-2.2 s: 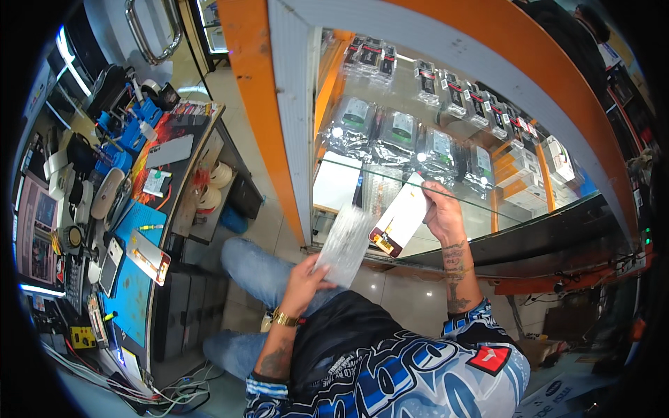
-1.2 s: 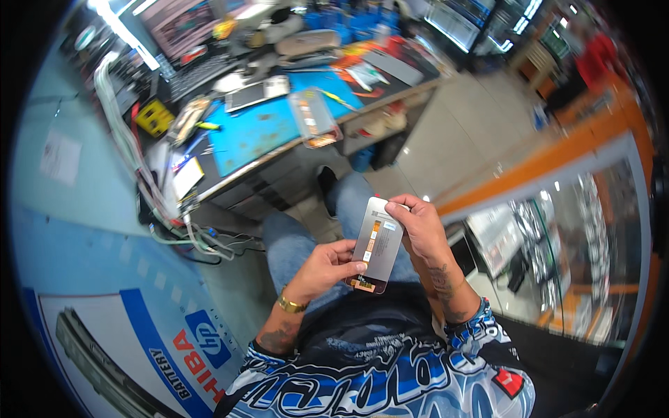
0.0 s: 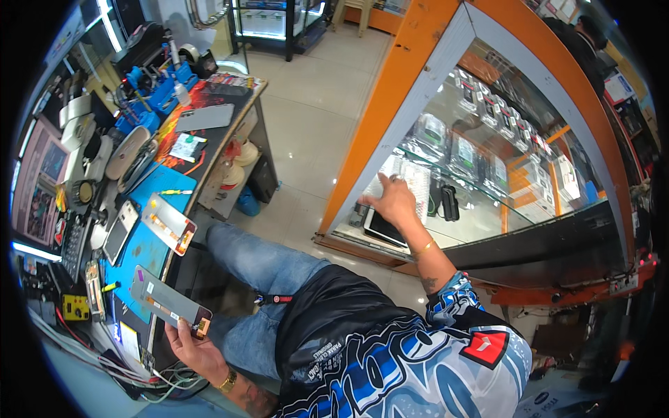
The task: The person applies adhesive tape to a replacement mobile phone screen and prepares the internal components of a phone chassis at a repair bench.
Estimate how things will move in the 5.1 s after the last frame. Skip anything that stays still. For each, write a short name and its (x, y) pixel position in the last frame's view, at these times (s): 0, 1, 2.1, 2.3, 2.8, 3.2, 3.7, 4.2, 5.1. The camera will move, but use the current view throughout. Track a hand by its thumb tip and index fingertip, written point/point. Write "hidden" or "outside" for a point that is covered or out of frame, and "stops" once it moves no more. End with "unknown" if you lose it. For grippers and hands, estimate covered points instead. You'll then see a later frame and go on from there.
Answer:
phone screen with purple sticker: (169, 302) (124, 317) (149, 271) (149, 272) (143, 271) stops
bubble wrap sleeve: (408, 186) (156, 263) (174, 264) stops
phone screen with yellow sticker: (168, 223) (168, 223) (160, 212) stops
red adhesive backing film: (203, 322) (157, 324) (173, 281) (174, 280) (164, 288) stops
left hand: (178, 322)/(170, 310) (142, 332)/(130, 323) (167, 284)/(149, 287) (171, 282)/(151, 287) (177, 293)/(154, 291) (175, 292)/(151, 292) (191, 307)/(175, 301) (188, 306)/(174, 301) (187, 301)/(174, 299)
right hand: (363, 199)/(383, 177) (174, 292)/(155, 293) (201, 230)/(179, 223) (198, 231)/(177, 223) (177, 280)/(152, 273) (173, 287)/(147, 275) (175, 279)/(145, 272) (172, 292)/(137, 306) (167, 270)/(136, 273)

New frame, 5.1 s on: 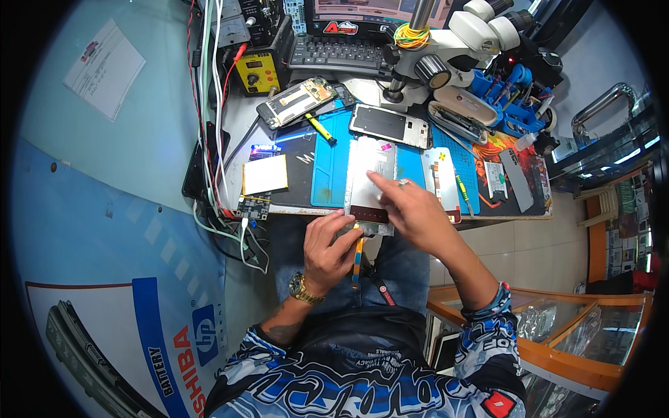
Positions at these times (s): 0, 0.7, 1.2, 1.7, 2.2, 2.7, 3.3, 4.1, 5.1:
phone screen with yellow sticker: (441, 183) (441, 183) (441, 183) (441, 183) (441, 183) (442, 181) (442, 185) (440, 185) (536, 180)
left hand: (359, 240)/(359, 228) (356, 233)/(362, 219) (359, 231)/(362, 212) (362, 226)/(368, 206) (362, 226)/(367, 205) (360, 231)/(369, 206) (363, 231)/(370, 207) (355, 229)/(364, 207) (364, 230)/(365, 216)
right hand: (388, 210)/(371, 174) (372, 226)/(377, 180) (370, 228)/(384, 180) (374, 224)/(383, 180) (377, 219)/(382, 181) (436, 220)/(449, 187) (448, 238)/(459, 214) (445, 218)/(448, 206) (543, 202)/(545, 201)

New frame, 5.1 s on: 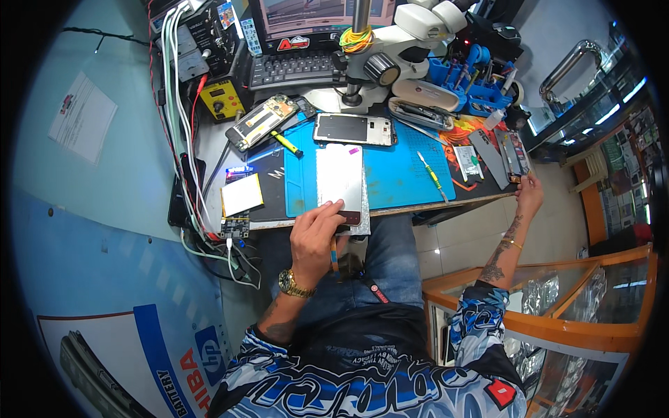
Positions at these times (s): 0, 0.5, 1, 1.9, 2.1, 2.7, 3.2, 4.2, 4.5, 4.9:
red adhesive backing film: (350, 217) (353, 222) hidden hidden hidden hidden (355, 220) (349, 227) (381, 208) (525, 148)
left hand: (342, 233)/(341, 220) (350, 240)/(347, 220) (345, 237)/(346, 215) (340, 229)/(346, 209) (340, 230)/(346, 209) (341, 228)/(346, 209) (343, 235)/(347, 212) (346, 232)/(346, 207) (348, 235)/(336, 205) (340, 230)/(337, 207)
right hand: (523, 175)/(526, 173) (407, 220)/(409, 197) (361, 231)/(355, 195) (362, 227)/(355, 191) (363, 226)/(355, 191) (363, 223)/(355, 188) (364, 226)/(358, 192) (362, 240)/(358, 207) (401, 215)/(412, 184) (527, 164)/(532, 157)

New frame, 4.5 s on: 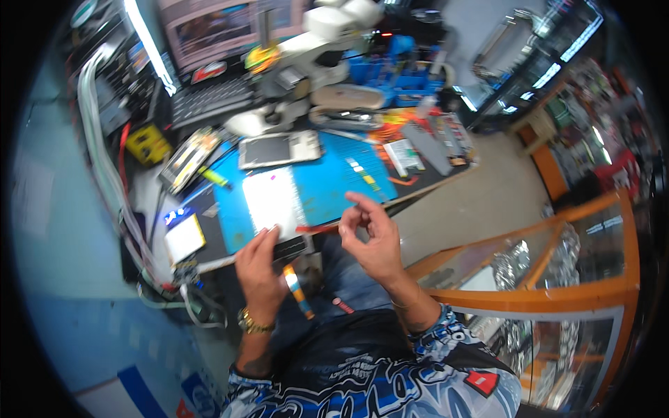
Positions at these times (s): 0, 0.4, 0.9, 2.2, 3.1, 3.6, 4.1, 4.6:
red adhesive backing film: (317, 228) (460, 129) (451, 128) hidden (449, 140) stops
thin roll of adhesive tape: hidden hidden hidden hidden (278, 282) (318, 315) (323, 311) (341, 295)
left hand: (295, 258)/(276, 231) (287, 254)/(277, 233) (271, 293)/(265, 273) (272, 253)/(272, 255) (266, 278)/(265, 275) (296, 305)/(299, 294) (299, 302)/(301, 290) (317, 321)/(320, 312)
right hand: (342, 228)/(346, 196) (468, 145)/(473, 136) (457, 142)/(469, 134) (341, 255)/(340, 231) (334, 267)/(332, 249) (336, 324)/(315, 308) (334, 318)/(320, 310) (371, 266)/(354, 286)

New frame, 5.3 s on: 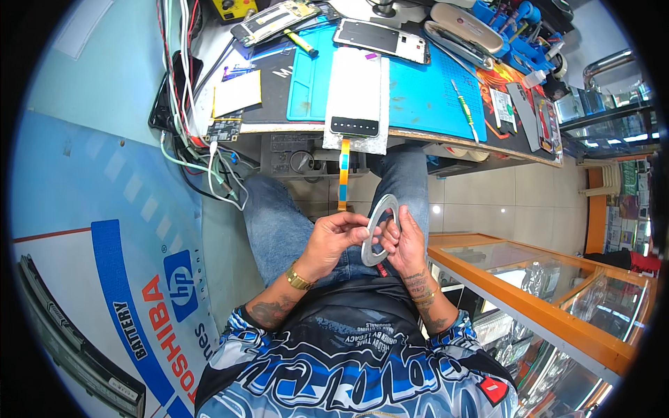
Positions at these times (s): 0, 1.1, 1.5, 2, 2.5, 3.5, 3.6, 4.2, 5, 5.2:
thin roll of adhesive tape: (380, 230) (373, 257) (374, 258) (373, 259) (379, 244) (358, 230) (359, 229) (344, 203) (353, 202) (348, 214)
desk drawer with cash: hidden (490, 178) (487, 191) (488, 189) (485, 205) (490, 176) (491, 172) hidden hidden hidden
small black scissors: hidden hidden hidden hidden hidden hidden hidden hidden (539, 27) (556, 39)
left hand: (363, 231)/(369, 221) (361, 245)/(358, 236) (368, 244)/(357, 240) (368, 244)/(356, 242) (373, 227)/(356, 225) (353, 223)/(339, 222) (355, 223)/(341, 221) (339, 199)/(325, 201) (356, 224)/(346, 211) (358, 225)/(348, 207)
right hand: (407, 206)/(388, 211) (482, 197)/(470, 182) (477, 217)/(467, 201) (476, 215)/(467, 201) (468, 225)/(461, 212) (471, 200)/(466, 193) (471, 195)/(466, 189) (485, 151)/(476, 153) (534, 28)/(536, 26) (559, 27)/(561, 25)

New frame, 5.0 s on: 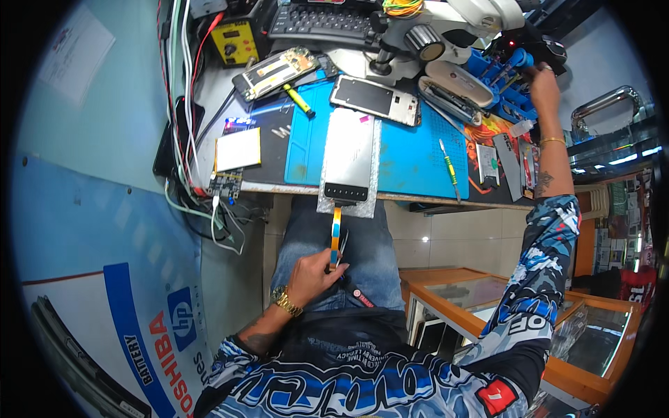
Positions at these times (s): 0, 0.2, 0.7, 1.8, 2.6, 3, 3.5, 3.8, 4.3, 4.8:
thin roll of adhesive tape: (343, 249) (338, 260) stops
small black scissors: (531, 71) (547, 84) (395, 268) (348, 283) (352, 304) (354, 296) (354, 275) (357, 269) (357, 255) (359, 246)
left hand: (345, 268)/(337, 257) (347, 271)/(338, 254) (336, 273)/(329, 252) (326, 257)/(325, 249) (327, 246)/(326, 243) (330, 239)/(331, 233) stops
right hand: (527, 73)/(528, 70) (552, 72)/(554, 68) (427, 272)/(429, 266) (351, 297)/(341, 286) (357, 322)/(338, 296) (356, 314)/(337, 282) (359, 290)/(349, 248) (363, 283)/(349, 268) (365, 273)/(359, 257) (360, 269)/(362, 247)

